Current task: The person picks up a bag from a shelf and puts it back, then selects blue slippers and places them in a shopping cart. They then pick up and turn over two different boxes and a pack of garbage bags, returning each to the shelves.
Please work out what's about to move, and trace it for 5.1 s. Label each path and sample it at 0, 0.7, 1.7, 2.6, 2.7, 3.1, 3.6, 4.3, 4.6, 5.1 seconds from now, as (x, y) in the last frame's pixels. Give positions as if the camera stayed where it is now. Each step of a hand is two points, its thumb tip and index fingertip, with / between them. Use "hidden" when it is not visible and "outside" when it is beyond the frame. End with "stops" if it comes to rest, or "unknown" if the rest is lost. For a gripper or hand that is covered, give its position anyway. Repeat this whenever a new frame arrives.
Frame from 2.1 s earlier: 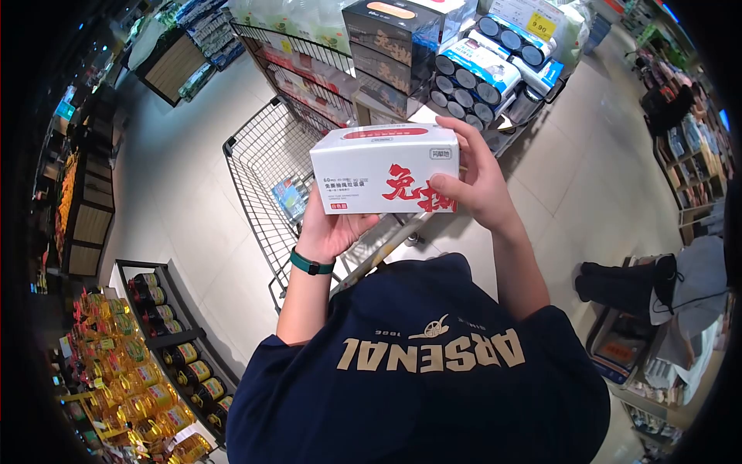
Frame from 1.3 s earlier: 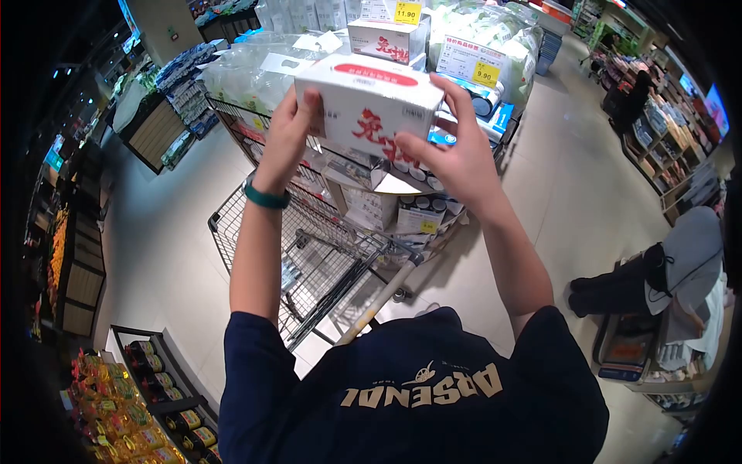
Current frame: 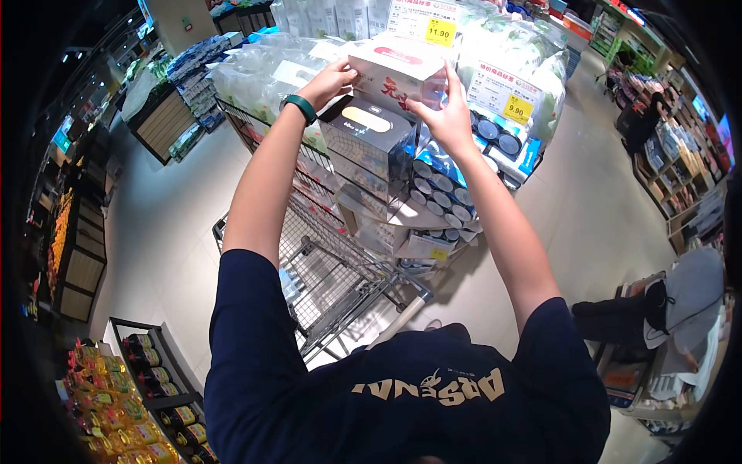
white box with red characters: (397, 73) (410, 83) (410, 83) (410, 83) (410, 83) (410, 83) (410, 83) (410, 83) hidden hidden
metal shopping cart: (325, 276) (294, 290) (305, 262) (247, 251) (239, 244) (226, 240) (211, 217) (201, 193) (195, 184) (194, 174)
left hand: (356, 69)/(361, 61) (324, 347)/(314, 332) (318, 351)/(318, 341) (256, 315)/(262, 305) (249, 309)/(255, 299) (233, 295)/(239, 286) (213, 270)/(215, 264) (195, 237)/(196, 234) (191, 220)/(191, 219) (188, 207)/(188, 206)
right hand: (410, 102)/(448, 62) (362, 315)/(349, 301) (363, 307)/(362, 304) (302, 280)/(303, 276) (291, 274)/(292, 270) (275, 265)/(276, 261) (247, 244)/(250, 242) (225, 214)/(227, 214) (219, 202)/(221, 202) (213, 191)/(214, 191)

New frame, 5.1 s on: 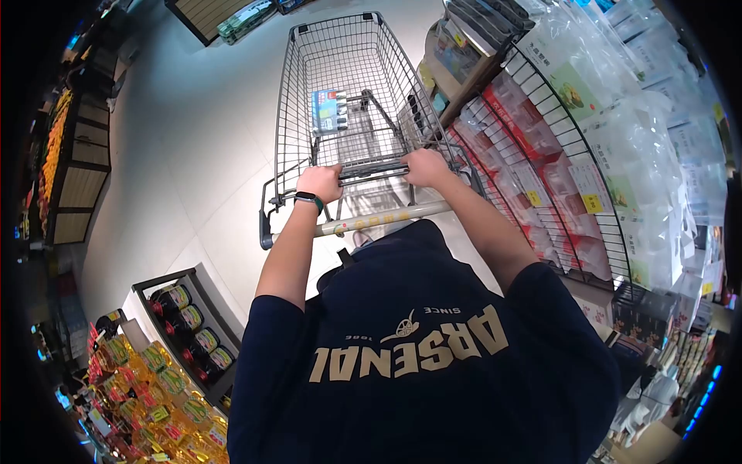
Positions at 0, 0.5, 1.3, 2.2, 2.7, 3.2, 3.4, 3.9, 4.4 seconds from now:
metal shopping cart: (350, 108) (347, 79) (360, 26) outside outside (368, 2) stops
blue and grey pack of garbage bags: (329, 111) (329, 111) (329, 111) (329, 111) (329, 111) (329, 111) (350, 79) (367, 94) (377, 58)
left hand: (337, 182)/(335, 177) (328, 151)/(329, 145) (321, 87)/(323, 82) (330, 50)/(333, 48) (345, 36)/(341, 46) (340, 57)/(334, 51) (344, 55)/(335, 52) (354, 59)/(353, 66) outside
right hand: (411, 176)/(406, 168) (398, 151)/(398, 145) (386, 87)/(387, 87) (385, 57)/(387, 55) (364, 37)/(375, 47) (353, 54)/(365, 60) (351, 53)/(362, 63) (371, 44)/(379, 44) outside

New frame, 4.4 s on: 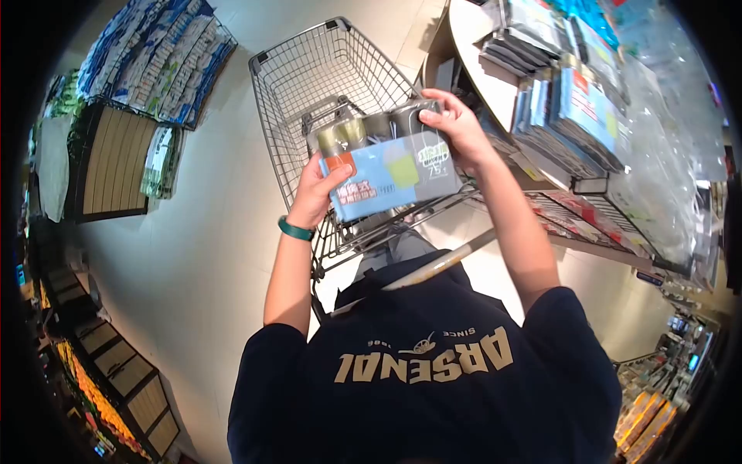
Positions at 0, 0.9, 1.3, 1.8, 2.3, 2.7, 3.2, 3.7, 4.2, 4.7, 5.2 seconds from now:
blue and grey pack of garbage bags: (386, 161) (508, 203) (567, 207) (596, 190) (600, 168) (572, 141) (515, 117) (484, 108) (508, 75) (574, 13) (547, 10)
left hand: (343, 167)/(343, 147) (462, 159)/(463, 162) (539, 157)/(538, 166) (579, 153)/(574, 143) (571, 183)/(563, 124) (533, 132)/(528, 86) (450, 64)/(457, 46) (406, 34)/(431, 32) (453, 25)/(435, 4) outside outside
right hand: (421, 119)/(420, 99) (553, 194)/(537, 181) (601, 218)/(589, 193) (620, 211)/(612, 192) (625, 199)/(617, 179) (620, 175)/(597, 160) (581, 153)/(553, 156) (561, 148)/(535, 139) (554, 129)/(534, 129) (610, 68)/(622, 44) (575, 29)/(582, 27)

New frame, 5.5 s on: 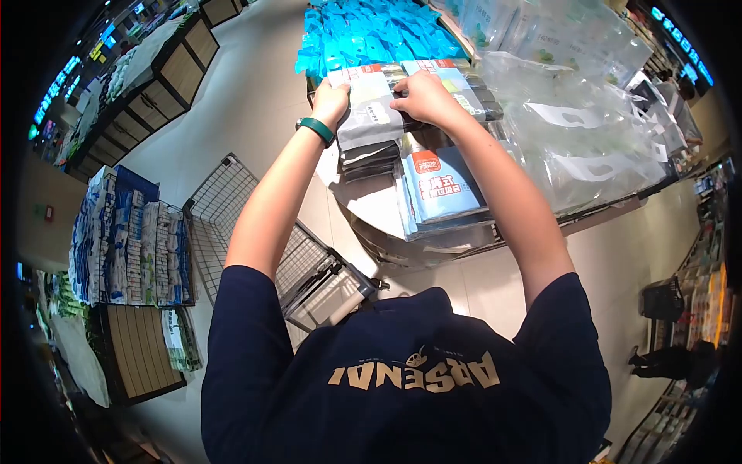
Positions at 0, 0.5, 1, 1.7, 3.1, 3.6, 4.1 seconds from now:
metal shopping cart: (272, 249) (272, 249) (248, 261) (229, 251) (228, 157) (221, 129) (218, 111)
left hand: (344, 83)/(340, 78) (308, 175)/(301, 157) (272, 335)/(270, 318) (243, 314)/(251, 299) (219, 222)/(222, 215) (213, 184)/(218, 180) (209, 156)/(214, 152)
right hand: (392, 106)/(397, 88) (365, 178)/(356, 155) (309, 304)/(302, 293) (284, 287)/(285, 282) (251, 204)/(256, 201) (246, 169)/(250, 166) (241, 143)/(243, 140)

